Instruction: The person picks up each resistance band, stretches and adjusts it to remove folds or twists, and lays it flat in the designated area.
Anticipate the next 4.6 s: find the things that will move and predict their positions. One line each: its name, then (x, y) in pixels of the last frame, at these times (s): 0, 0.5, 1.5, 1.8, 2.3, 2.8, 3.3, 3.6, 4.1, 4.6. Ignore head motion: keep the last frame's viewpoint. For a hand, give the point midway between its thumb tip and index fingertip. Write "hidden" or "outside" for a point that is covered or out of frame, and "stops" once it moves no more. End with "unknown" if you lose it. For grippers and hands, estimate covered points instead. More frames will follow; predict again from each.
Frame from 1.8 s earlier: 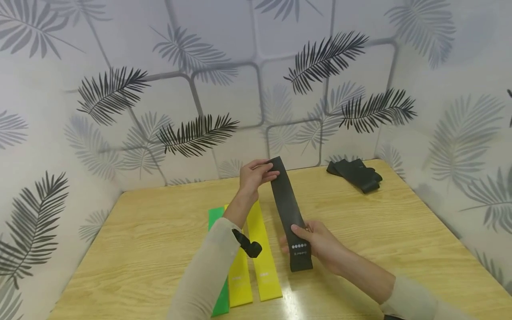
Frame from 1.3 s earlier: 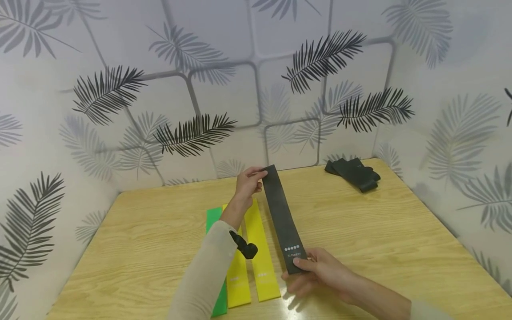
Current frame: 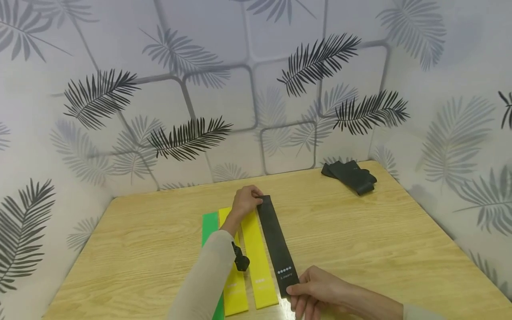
black resistance band: (276, 244) (274, 244) (272, 246) (263, 248) stops
black resistance band: hidden hidden hidden hidden (350, 176) (351, 173) (355, 165) (342, 164) (314, 178) (304, 192)
left hand: (263, 195) (263, 196) (260, 191) (257, 189) (258, 197) (262, 200) (263, 202) (270, 206) (288, 204) (301, 208)
right hand: (288, 289) (290, 292) (305, 271) (323, 200) (353, 187) (359, 168) (360, 153) (349, 148) (317, 158) (302, 167)

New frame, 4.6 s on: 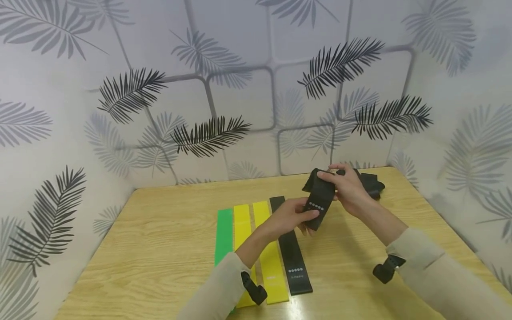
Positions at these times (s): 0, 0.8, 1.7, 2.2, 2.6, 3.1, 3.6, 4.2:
black resistance band: (320, 193) (328, 208) (323, 218) (315, 229) (311, 239) stops
left hand: (316, 209) (326, 232) (320, 265) (317, 275) (317, 278) stops
right hand: (319, 169) (319, 170) (314, 167) (302, 183) (298, 192) stops

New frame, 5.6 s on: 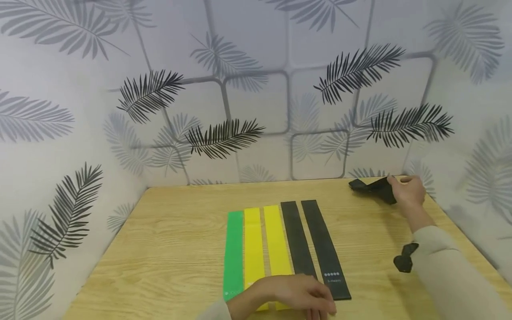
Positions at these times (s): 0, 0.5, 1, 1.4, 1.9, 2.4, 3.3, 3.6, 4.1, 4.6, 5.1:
black resistance band: (379, 186) (389, 183) (381, 177) (369, 178) (347, 182) (340, 209) (336, 203) (325, 205) (319, 203) (322, 212) (329, 220)
left hand: (326, 296) (321, 275) (315, 260) (312, 250) (313, 222) (314, 193) (308, 205) (306, 202) (293, 176) (293, 166) (299, 171)
right hand: (386, 177) (397, 168) (393, 155) (378, 156) (352, 161) (322, 175) (319, 195) (318, 201) (320, 211) (329, 232) (345, 257)

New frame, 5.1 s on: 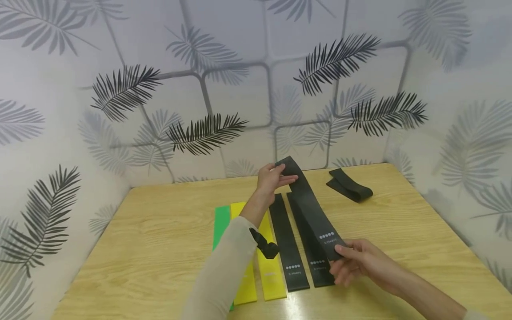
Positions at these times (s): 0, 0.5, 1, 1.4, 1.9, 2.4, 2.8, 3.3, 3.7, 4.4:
black resistance band: (312, 211) (316, 222) (330, 226) (330, 229) (331, 232) stops
black resistance band: (350, 186) (350, 186) (350, 186) (350, 186) (350, 186) (350, 186) (350, 186) (357, 185) (345, 185) (335, 182)
left hand: (282, 165) (299, 172) (307, 178) (309, 185) (309, 190) (312, 186) (309, 198) (310, 207) (313, 202) (338, 198)
right hand: (327, 246) (334, 262) (348, 267) (348, 269) (348, 273) (353, 218) (353, 187) (354, 172) (345, 166) (329, 158)

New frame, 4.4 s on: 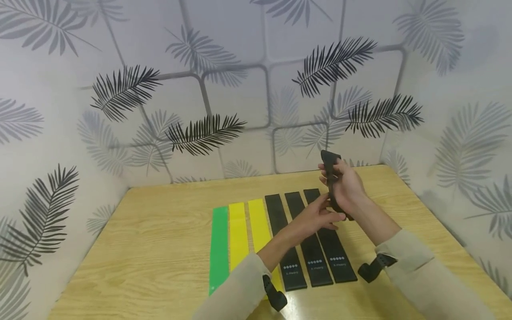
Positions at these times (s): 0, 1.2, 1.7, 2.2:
black resistance band: (332, 182) (340, 192) (347, 211) (347, 213)
left hand: (335, 199) (330, 219) (342, 253) (354, 260)
right hand: (326, 159) (341, 155) (345, 159) (338, 166)

